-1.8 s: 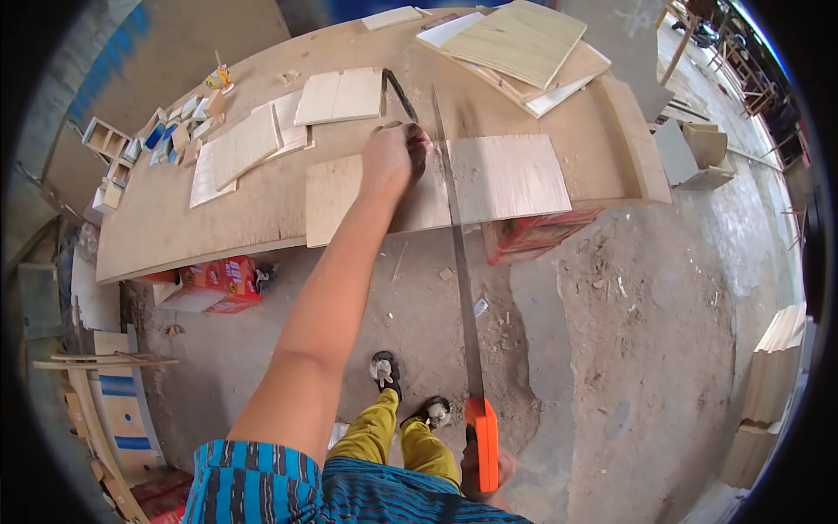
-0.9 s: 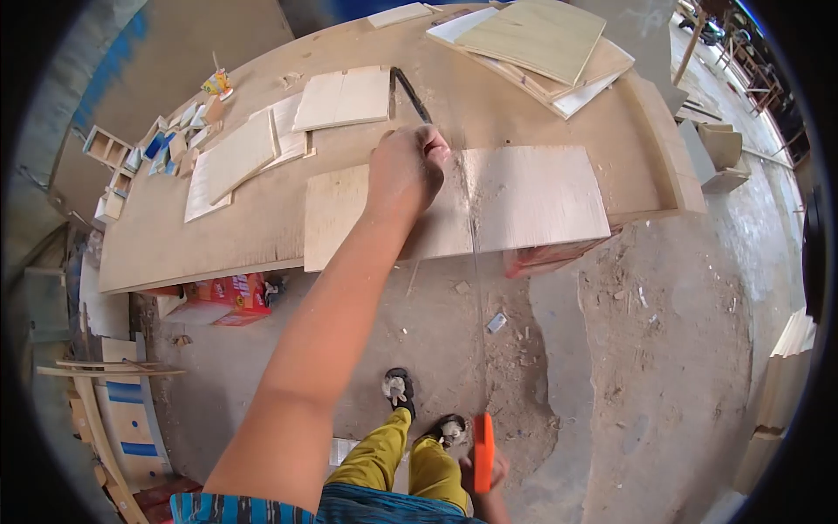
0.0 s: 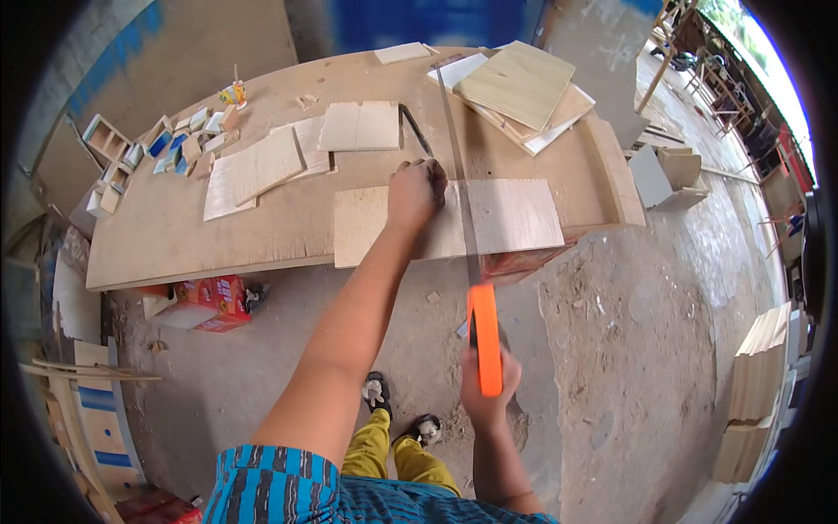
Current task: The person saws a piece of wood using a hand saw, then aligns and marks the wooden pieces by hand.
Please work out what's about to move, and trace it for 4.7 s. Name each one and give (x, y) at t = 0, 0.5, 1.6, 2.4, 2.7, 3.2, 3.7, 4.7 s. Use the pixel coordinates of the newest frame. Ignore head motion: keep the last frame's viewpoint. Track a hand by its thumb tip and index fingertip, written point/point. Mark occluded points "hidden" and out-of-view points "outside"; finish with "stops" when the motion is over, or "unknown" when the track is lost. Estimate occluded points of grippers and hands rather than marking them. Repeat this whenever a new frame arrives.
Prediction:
hand saw with orange handle: (469, 229) (446, 265) (471, 247) (437, 298) (455, 319) (460, 299) (486, 289) (447, 206)
right hand: (463, 349)/(474, 358) (448, 387)/(454, 390) (461, 373)/(475, 378) (456, 418)/(462, 423) (457, 461)/(468, 458) (469, 421)/(477, 424) (467, 423)/(481, 423) (454, 331)/(465, 331)

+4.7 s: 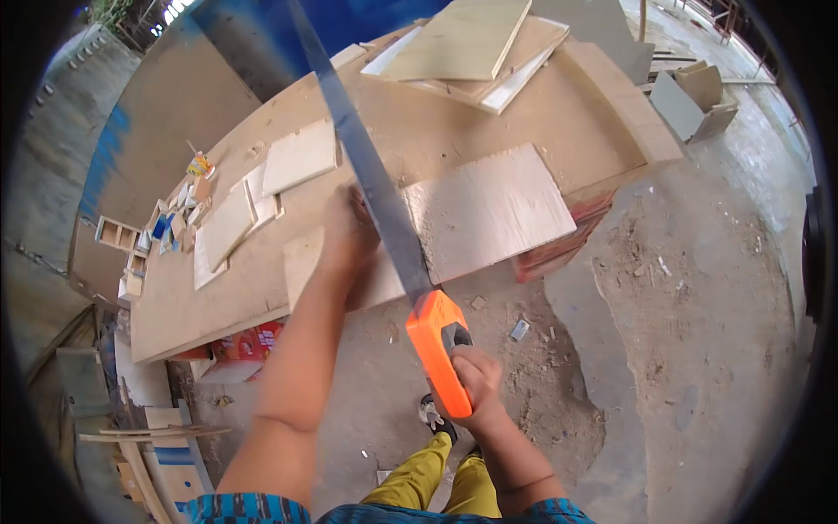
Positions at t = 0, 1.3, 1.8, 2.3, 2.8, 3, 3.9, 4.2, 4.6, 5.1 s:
hand saw with orange handle: (390, 216) (465, 377) (446, 356) (417, 233) (403, 235) (400, 227) (439, 344) (455, 358) (473, 396) (474, 368)
left hand: (389, 203)/(387, 197) (384, 193)/(378, 192) (377, 196)/(379, 189) (389, 200)/(388, 201) (386, 202)/(386, 199) (386, 204)/(386, 199) (374, 191)/(376, 189) (376, 188)/(375, 188) (381, 191)/(380, 186) (388, 195)/(386, 195)
right hand: (434, 371)/(447, 370) outside (430, 512)/(451, 508) (434, 393)/(446, 394) (398, 412)/(415, 400) (404, 409)/(424, 407) (485, 498)/(506, 497) (479, 503)/(504, 500) outside (471, 520)/(488, 518)

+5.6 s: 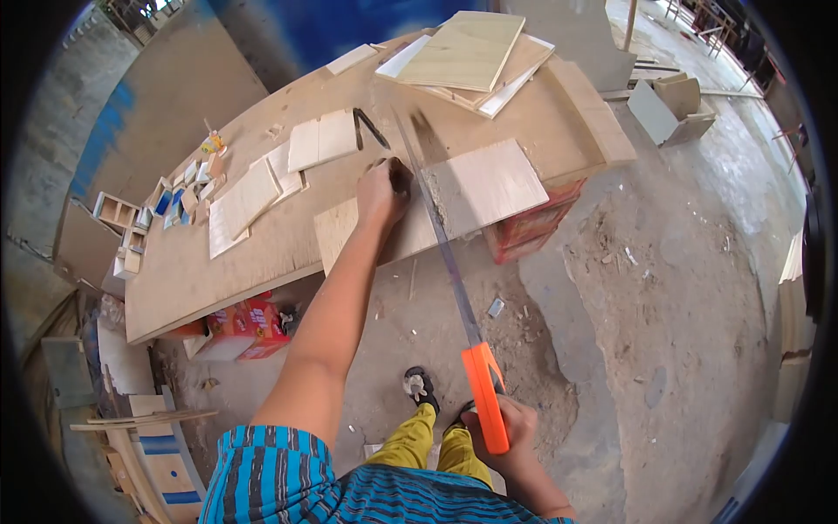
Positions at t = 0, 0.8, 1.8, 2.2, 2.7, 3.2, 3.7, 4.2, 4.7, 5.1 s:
hand saw with orange handle: (453, 275) (411, 188) (439, 283) (470, 294) (457, 277) (458, 284) (469, 264) (443, 221) (498, 192) (476, 170)
long pale plywood board: (431, 206) (439, 210) (437, 205) (434, 199) (432, 200) (429, 202) (429, 195) (437, 221) (436, 218) (431, 200)
left hand: (401, 179)/(403, 175) (408, 189)/(410, 183) (399, 182)/(401, 180) (401, 180)/(403, 175) (402, 175)/(401, 176) (398, 176)/(400, 171) (398, 175)/(397, 169) (414, 190)/(415, 184) (417, 181)/(414, 180) (421, 187)/(411, 172)
right hand: (465, 419)/(479, 415) (444, 308)/(452, 310) (480, 435)/(490, 427) (496, 440)/(506, 434) (478, 402)/(491, 405) (468, 425)/(485, 423) (505, 409)/(518, 406) (459, 356)/(481, 355) (495, 351)/(520, 350) (485, 291)/(495, 287)

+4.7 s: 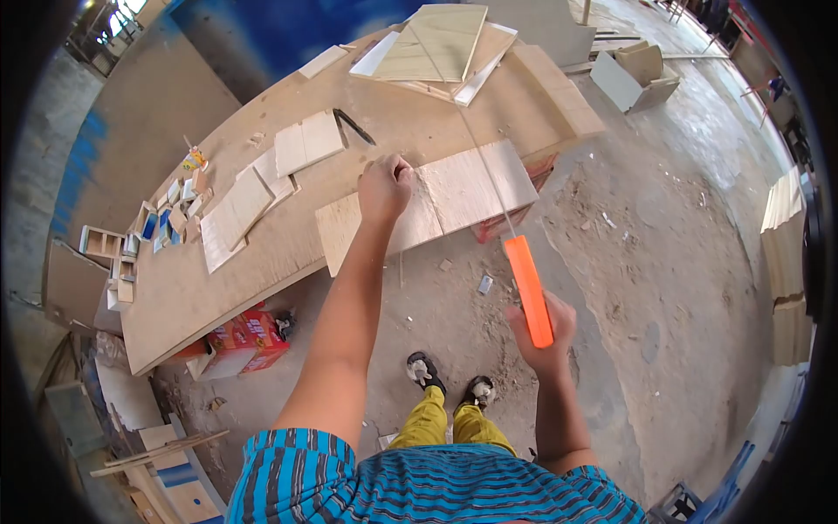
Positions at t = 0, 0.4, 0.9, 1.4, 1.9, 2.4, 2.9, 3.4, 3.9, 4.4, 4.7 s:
hand saw with orange handle: (487, 173) (462, 155) (492, 87) (463, 120) (468, 215) (457, 252) (421, 206) (390, 157) (426, 192) (443, 255) (443, 256)
long pale plywood board: (427, 203) (421, 187) (399, 163) (391, 138) (421, 185) (417, 186) (420, 160) (399, 125) (408, 146) (415, 188) (413, 183)
left hand: (406, 171)/(403, 170) (411, 176)/(399, 163) (385, 171)/(375, 167) (370, 142)/(365, 126) (400, 228)/(398, 175) (400, 231)/(399, 177) (389, 191)/(390, 173) (367, 148)/(366, 134) (379, 162)/(374, 147) (413, 233)/(395, 165) (400, 201)/(381, 157)
right hand: (503, 312)/(525, 308) (484, 263)/(492, 257) (531, 227)/(551, 247) (545, 244)/(552, 242) (517, 326)/(524, 326) (487, 360)/(498, 365) (472, 319)/(485, 297) (443, 278)/(454, 264) (453, 310)/(463, 301) (459, 342)/(465, 339) (465, 339)/(472, 343)

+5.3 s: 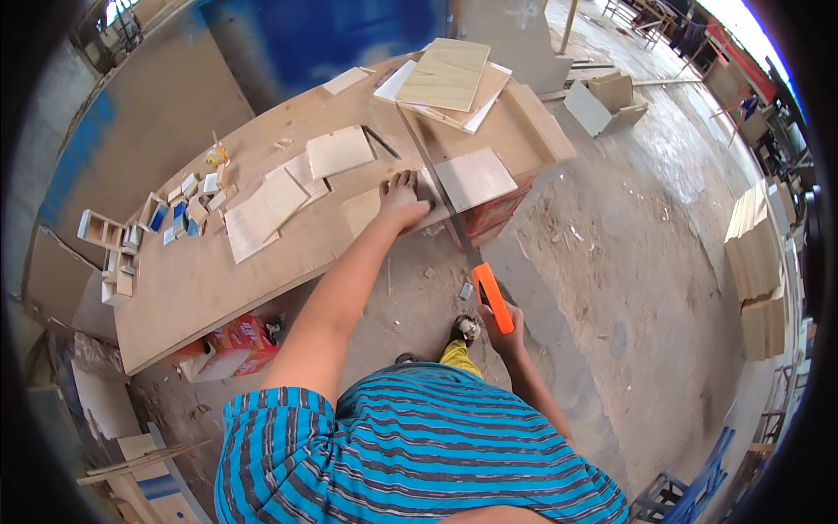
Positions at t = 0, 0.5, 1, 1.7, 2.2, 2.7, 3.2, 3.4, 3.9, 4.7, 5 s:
hand saw with orange handle: (460, 229) (460, 233) (458, 233) (470, 222) (451, 198) (456, 207) (450, 204) (456, 222) (454, 226) (448, 204) (446, 222)
left hand: (430, 206)/(411, 169) (422, 177)/(418, 169) (424, 180)/(421, 170) (425, 175)/(423, 169) (423, 175)/(423, 167) (418, 171)/(416, 163) (420, 176)/(419, 167) (419, 176)/(418, 167) (419, 176)/(416, 169) (413, 166)/(411, 164) (411, 182)/(411, 174)
right hand: (483, 309)/(490, 319) (472, 311)/(481, 321) (468, 326)/(476, 320) (487, 301)/(493, 303) (465, 271)/(472, 270) (474, 281)/(481, 283) (473, 280)/(482, 287) (479, 301)/(489, 310) (479, 316)/(484, 318) (476, 285)/(484, 298) (467, 307)/(474, 318)

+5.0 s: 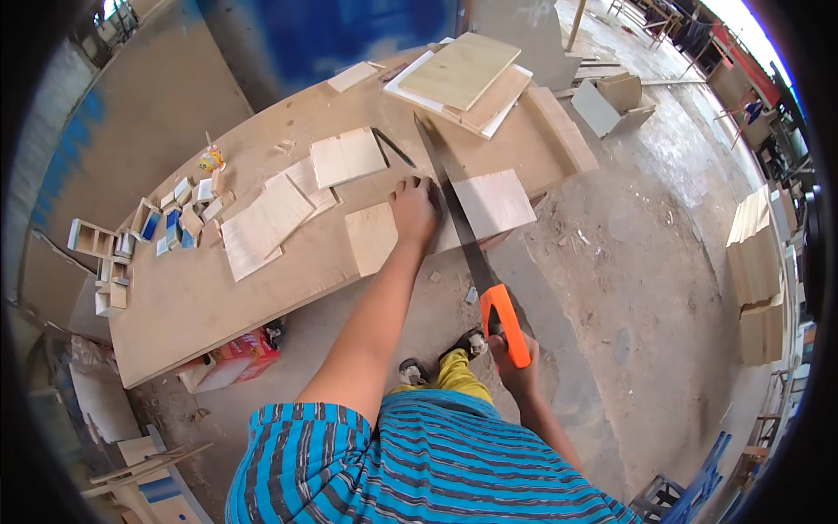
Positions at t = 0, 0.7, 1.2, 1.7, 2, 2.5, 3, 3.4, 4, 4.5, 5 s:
hand saw with orange handle: (470, 245) (474, 264) (474, 260) (475, 257) (481, 289) (486, 292) (480, 286) (497, 259) (484, 262) (509, 255) (555, 242)
left hand: (428, 195)/(428, 186) (424, 192)/(426, 184) (426, 187)/(424, 181) (427, 188)/(425, 184) (425, 188)/(424, 185) (427, 186)/(422, 182) (420, 184)/(419, 181) (417, 186)/(411, 178) (435, 219)/(416, 177) (440, 216)/(416, 165) (448, 244)/(440, 184)
right hand: (492, 339)/(498, 349) (493, 355)/(502, 365) (493, 355)/(501, 361) (494, 348)/(501, 355) (498, 385)/(506, 388) (503, 385)/(509, 383) (498, 382)/(503, 380) (525, 337)/(526, 343) (502, 348)/(507, 348) (529, 354)/(533, 350) (568, 361)/(574, 361)

